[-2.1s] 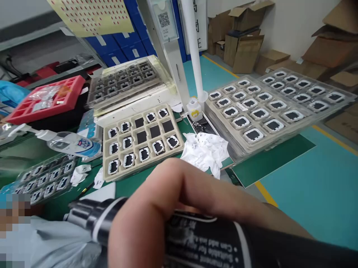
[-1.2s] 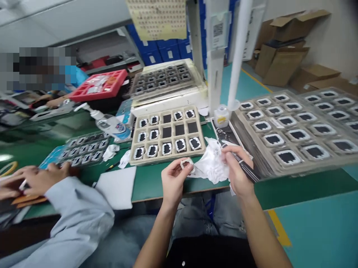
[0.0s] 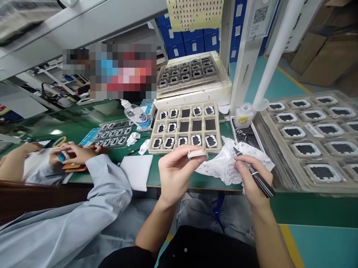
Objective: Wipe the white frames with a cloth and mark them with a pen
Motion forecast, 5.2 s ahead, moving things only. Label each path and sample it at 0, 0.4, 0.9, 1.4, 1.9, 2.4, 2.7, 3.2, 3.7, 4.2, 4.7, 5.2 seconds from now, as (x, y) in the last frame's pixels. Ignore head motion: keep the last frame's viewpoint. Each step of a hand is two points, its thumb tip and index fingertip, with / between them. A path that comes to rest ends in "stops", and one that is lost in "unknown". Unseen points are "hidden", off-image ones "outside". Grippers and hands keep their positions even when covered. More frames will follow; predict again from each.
black marker pen: (255, 173) (256, 174) (255, 176) (257, 178) (256, 178) (258, 180) (258, 180) (265, 186) (219, 180) (214, 177) stops
white square frame: (197, 154) (179, 125) (184, 126) stops
white square frame: (164, 115) (164, 115) (164, 115) (162, 114) (159, 109) (171, 124) (171, 129) (194, 158) (193, 161) (195, 162) stops
left hand: (206, 156)/(203, 152) (184, 126)/(177, 120) (185, 125)/(183, 122) (166, 118)/(163, 114) (166, 112)/(160, 110) (181, 124)/(175, 119) (182, 128)/(176, 123) (201, 157)/(200, 152) (199, 160)/(198, 157) (199, 162)/(200, 159) stops
right hand: (238, 162)/(234, 160) (238, 162)/(235, 160) (238, 163)/(235, 161) (238, 164)/(235, 162) (238, 165)/(236, 162) (241, 166)/(238, 166) (240, 166)/(237, 165) (242, 166)/(257, 166) (200, 169)/(205, 168) (199, 167)/(201, 166) stops

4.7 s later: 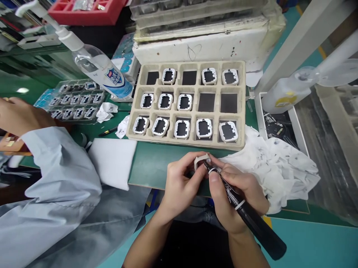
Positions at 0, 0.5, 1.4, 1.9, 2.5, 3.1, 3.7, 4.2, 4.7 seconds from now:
black marker pen: (243, 208) (243, 208) (281, 217) (301, 222) (303, 209) outside (329, 216) (317, 211) (312, 221)
stained white cloth: (273, 168) (273, 168) (273, 168) (267, 171) (265, 172) (271, 184) (257, 176) (257, 172) (262, 175)
white square frame: (202, 162) (203, 161) (202, 162) (201, 166) stops

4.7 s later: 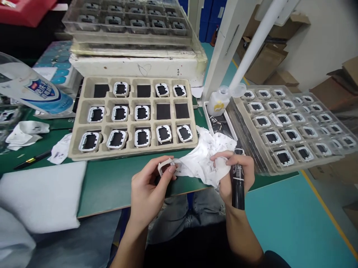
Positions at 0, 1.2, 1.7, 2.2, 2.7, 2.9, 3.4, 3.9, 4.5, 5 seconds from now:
black marker pen: (238, 178) (240, 175) (236, 177) (239, 183) (243, 188) (250, 189) (251, 178) (240, 180) (225, 178) (224, 178)
white square frame: (167, 167) (166, 167) (166, 167) (212, 185) (220, 197) (222, 200) (216, 192) (191, 165) stops
left hand: (173, 166)/(172, 161) (173, 167)/(172, 161) (173, 167)/(172, 160) (217, 187)/(219, 179) (211, 196)/(228, 187) (211, 197)/(229, 189) (212, 192)/(223, 184) (201, 164)/(199, 163) (199, 165)/(201, 161) (196, 166)/(199, 162)
right hand: (219, 162)/(227, 164) (222, 159)/(234, 163) (223, 165)/(224, 168) (223, 170)/(231, 173) (225, 178)/(229, 169) (229, 177)/(236, 175) (233, 163)/(243, 167) (217, 170)/(222, 165) (204, 170)/(205, 169) (207, 173)/(204, 170)

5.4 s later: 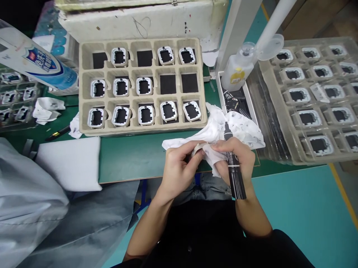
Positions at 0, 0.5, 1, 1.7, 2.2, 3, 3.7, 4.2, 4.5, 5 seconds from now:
black marker pen: (234, 163) (243, 159) (232, 163) (239, 161) (252, 158) (236, 160) (252, 164) (262, 160) (257, 160) (238, 165)
stained white cloth: (216, 134) (219, 136) (216, 134) (217, 136) (221, 139) (214, 136) (217, 141) (218, 138) (217, 137) (216, 134)
left hand: (204, 151)/(210, 147) (208, 147)/(205, 152) (206, 149)/(210, 149) (209, 148)/(208, 151) (207, 148)/(207, 147) (204, 147)/(204, 145) (207, 149)/(210, 146) (206, 148)/(208, 146) (207, 147)/(209, 145) (210, 148)/(208, 155)
right hand: (211, 155)/(211, 155) (210, 156)/(225, 150) (206, 151)/(213, 151) (216, 147)/(221, 149) (227, 149)/(232, 146) (211, 150)/(219, 147) (230, 144)/(228, 138) (237, 141)/(238, 139) (231, 145)/(235, 144) (215, 150)/(214, 150)

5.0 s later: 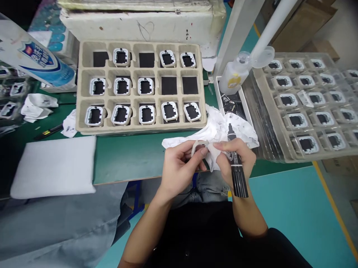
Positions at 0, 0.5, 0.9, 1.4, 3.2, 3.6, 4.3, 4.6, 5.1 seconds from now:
black marker pen: (237, 163) (239, 159) (251, 154) (238, 158) hidden (273, 156) (294, 210) (264, 188) (285, 199)
stained white cloth: (215, 134) (214, 135) (215, 136) (214, 134) hidden (222, 140) (225, 147) (228, 145) (228, 152)
white square frame: (200, 147) (201, 148) (203, 149) (202, 148) (202, 147) (199, 148) (203, 153) (197, 154) (206, 205)
left hand: (210, 147)/(208, 154) (207, 148)/(211, 145) (213, 149)/(212, 153) (212, 149)/(215, 149) (209, 148)/(210, 146) (207, 149)/(210, 149) (204, 155)/(209, 151) (200, 159)/(204, 153) (202, 198)/(221, 197)
right hand: (214, 149)/(214, 149) (213, 148)/(215, 150) (220, 146)/(228, 143) (210, 145)/(217, 148) unknown

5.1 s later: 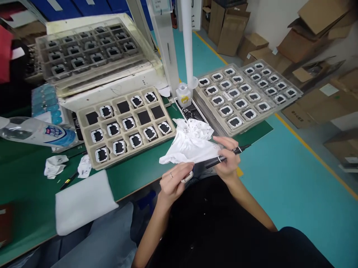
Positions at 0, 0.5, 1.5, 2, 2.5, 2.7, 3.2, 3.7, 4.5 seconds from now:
black marker pen: (227, 156) (214, 149) (215, 131) (218, 131) (213, 133) (217, 131) (210, 109) (194, 81) (191, 86)
stained white cloth: (190, 143) (186, 135) (191, 129) (192, 127) (185, 126) (190, 129) (191, 123) (190, 117) (191, 118)
white square frame: (187, 177) (189, 168) (183, 145) (185, 142) (184, 158) (192, 171) (184, 156) (171, 150) (171, 149)
left hand: (185, 175)/(193, 169) (189, 166)/(195, 157) (185, 145)/(189, 136) (186, 143)/(190, 134) (187, 154)/(185, 143) (195, 166)/(197, 160) (184, 155)/(189, 145) (171, 149)/(176, 144) (171, 149)/(178, 144)
right hand: (217, 151)/(216, 155) (201, 151)/(198, 150) (208, 131)/(205, 132) (207, 130)/(208, 126) (205, 132)/(202, 131) (206, 129)/(208, 127) (199, 101)/(206, 101) (192, 81)/(190, 81) (192, 86)/(190, 85)

